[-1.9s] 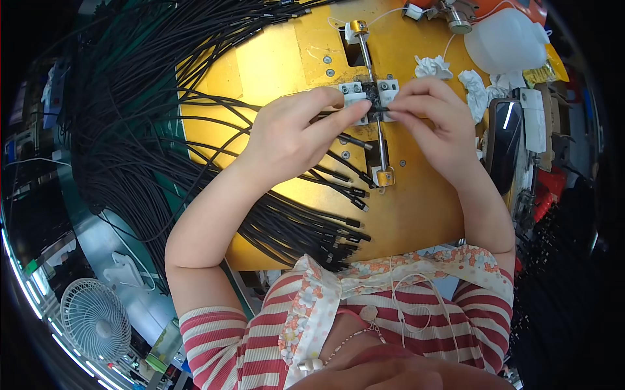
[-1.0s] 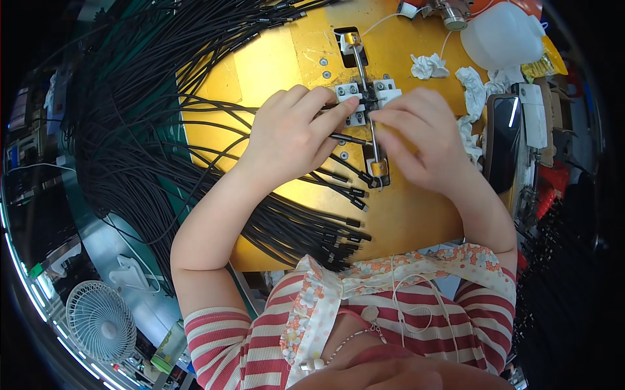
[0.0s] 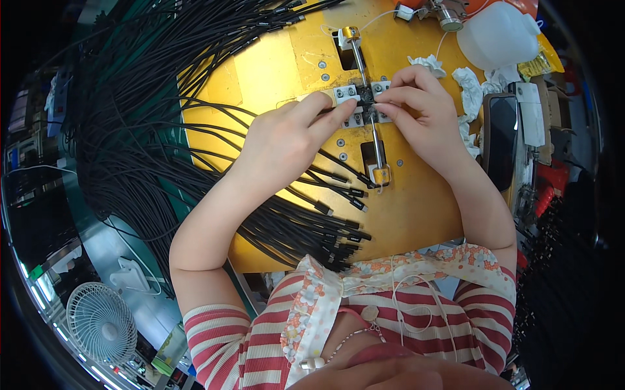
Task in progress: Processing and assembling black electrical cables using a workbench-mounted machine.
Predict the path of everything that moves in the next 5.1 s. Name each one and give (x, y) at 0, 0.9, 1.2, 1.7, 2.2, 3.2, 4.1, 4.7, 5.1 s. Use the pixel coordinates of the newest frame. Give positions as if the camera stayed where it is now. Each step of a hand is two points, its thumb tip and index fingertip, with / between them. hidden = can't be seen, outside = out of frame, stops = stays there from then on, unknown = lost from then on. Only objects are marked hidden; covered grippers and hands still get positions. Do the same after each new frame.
bundle of black cables: (283, 227) (283, 227) (283, 227) (266, 230) (186, 280) hidden hidden hidden hidden
small bunch of black cables: hidden hidden hidden hidden hidden hidden (195, 14) (310, 161) (291, 132)
left hand: (318, 127)/(351, 105) (318, 124)/(349, 103) (313, 122)/(344, 98) (278, 274)/(291, 218) (178, 297)/(180, 291) (197, 54)/(181, 62) (220, 4)/(211, 10) (325, 149)/(323, 137) (299, 124)/(307, 110)
right hand: (382, 108)/(382, 101) (388, 116)/(385, 104) (383, 116)/(380, 106) (382, 106)/(380, 100) (385, 101)/(382, 93) (381, 112)/(379, 106) (380, 116)/(377, 108) (422, 183)/(434, 158) (398, 203)/(410, 174)

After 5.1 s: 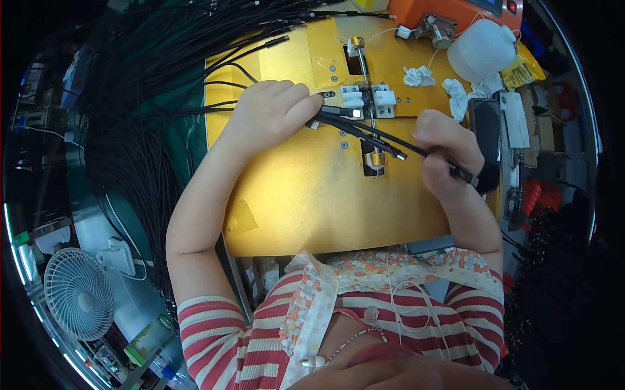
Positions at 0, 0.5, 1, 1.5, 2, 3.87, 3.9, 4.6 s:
small bunch of black cables: (303, 112) (306, 139) (300, 127) (307, 115) (309, 122) stops
left hand: (308, 114)/(316, 100) (339, 149)/(345, 140) (320, 135)/(332, 115) (331, 114)/(337, 105) (331, 118)/(355, 101) (335, 129)/(352, 109) (336, 127)/(353, 106) (324, 120)/(354, 102)
right hand: (392, 174)/(402, 146) (353, 160)/(350, 131) (375, 157)/(375, 139) (386, 118)/(378, 108) (386, 106)/(387, 99) (382, 121)/(381, 111) (381, 120)/(380, 109) (383, 110)/(383, 104)

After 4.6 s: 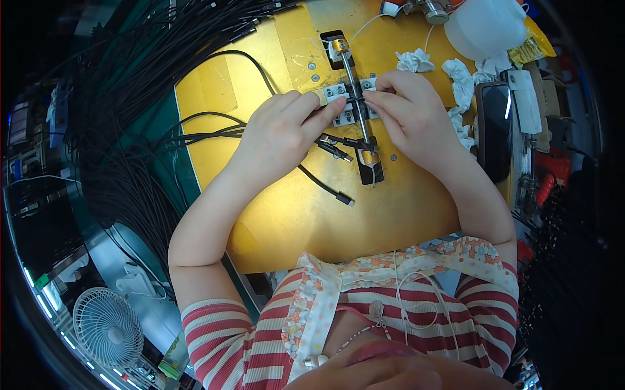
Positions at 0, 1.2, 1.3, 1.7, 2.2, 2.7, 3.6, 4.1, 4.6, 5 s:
small bunch of black cables: (293, 136) (287, 142) (287, 140) (288, 141) (286, 140) (284, 139) (293, 150) stops
left hand: (311, 126)/(342, 101) (313, 141)/(344, 108) (303, 131)/(344, 103) (306, 122)/(339, 103) (307, 122)/(338, 104) (289, 129)/(332, 104) (339, 136)/(352, 99) (323, 129)/(348, 101) (315, 126)/(339, 102) (318, 125)/(341, 104)
right hand: (376, 107)/(375, 101) (377, 112)/(376, 107) (379, 101)/(377, 96) (373, 104)/(373, 97) (382, 111)/(378, 103) (378, 114)/(377, 108) (367, 131)/(365, 124) (378, 104)/(377, 98) (374, 102)/(373, 98) (360, 146)/(358, 139)

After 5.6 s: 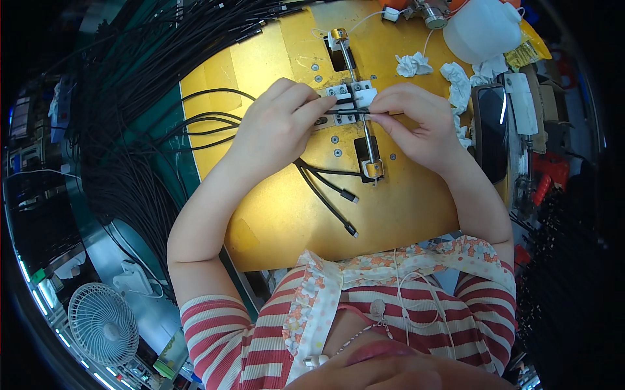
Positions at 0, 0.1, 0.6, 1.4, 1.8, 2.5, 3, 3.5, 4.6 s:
left hand: (312, 120)/(335, 97) (313, 130)/(338, 102) (309, 123)/(342, 102) (316, 121)/(338, 102) (312, 123)/(322, 107) (252, 333)/(269, 324) (311, 294)/(322, 281) (350, 242)/(361, 234) (142, 320)/(144, 305)
right hand: (374, 117)/(377, 110) (374, 120)/(377, 112) (372, 104)/(373, 99) (375, 110)/(375, 105) (380, 103)/(378, 97) (391, 99)/(385, 89) (387, 99)/(387, 97) (390, 92)/(391, 91) (391, 100)/(390, 96)

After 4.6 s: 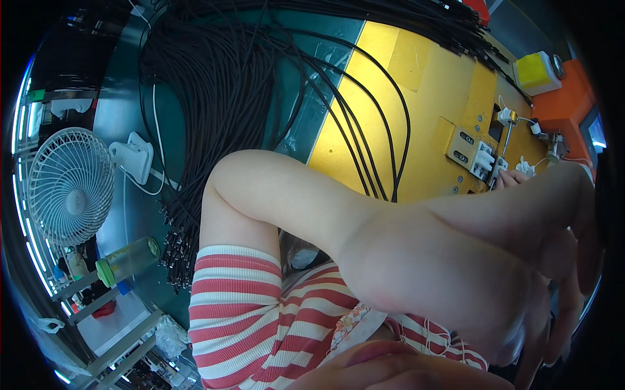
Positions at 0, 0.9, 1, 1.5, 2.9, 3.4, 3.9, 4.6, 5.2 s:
left hand: (562, 275)/(590, 255) (534, 315)/(554, 295) (536, 316)/(558, 292) (511, 338)/(558, 296) (510, 351)/(573, 284) (500, 354)/(572, 281) (434, 83)/(467, 59) (401, 39)/outside (403, 4)/outside

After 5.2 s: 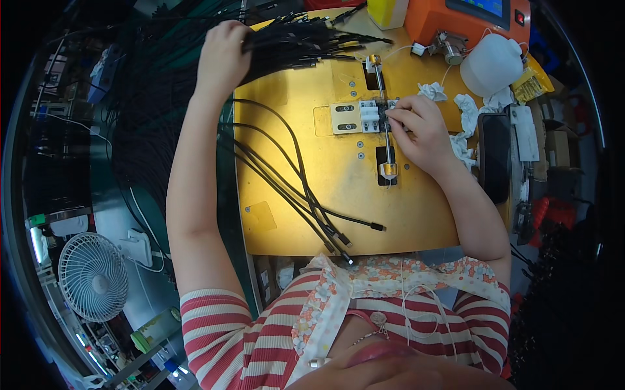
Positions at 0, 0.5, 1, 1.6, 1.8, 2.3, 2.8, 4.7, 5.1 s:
large bundle of black cables: (239, 54) (255, 55) stops
bunch of black cables: hidden (258, 59) (320, 114) (329, 122) (336, 133) (331, 135) (330, 141) (327, 129) (314, 138)
left hand: (248, 44)/(248, 29) (275, 56)/(273, 46) (331, 111)/(341, 100) (340, 127)/(354, 114) (345, 136)/(356, 123) (348, 137)/(366, 120) (342, 143)/(359, 128) (338, 134)/(370, 116) (326, 146)/(357, 123)
right hand: (394, 122)/(393, 116) (393, 123)/(392, 117) (462, 120)/(451, 103) (397, 158)/(396, 129) (405, 181)/(392, 129) (391, 149)/(388, 138) (395, 145)/(386, 136) (388, 142)/(390, 135) (393, 139)/(393, 132)

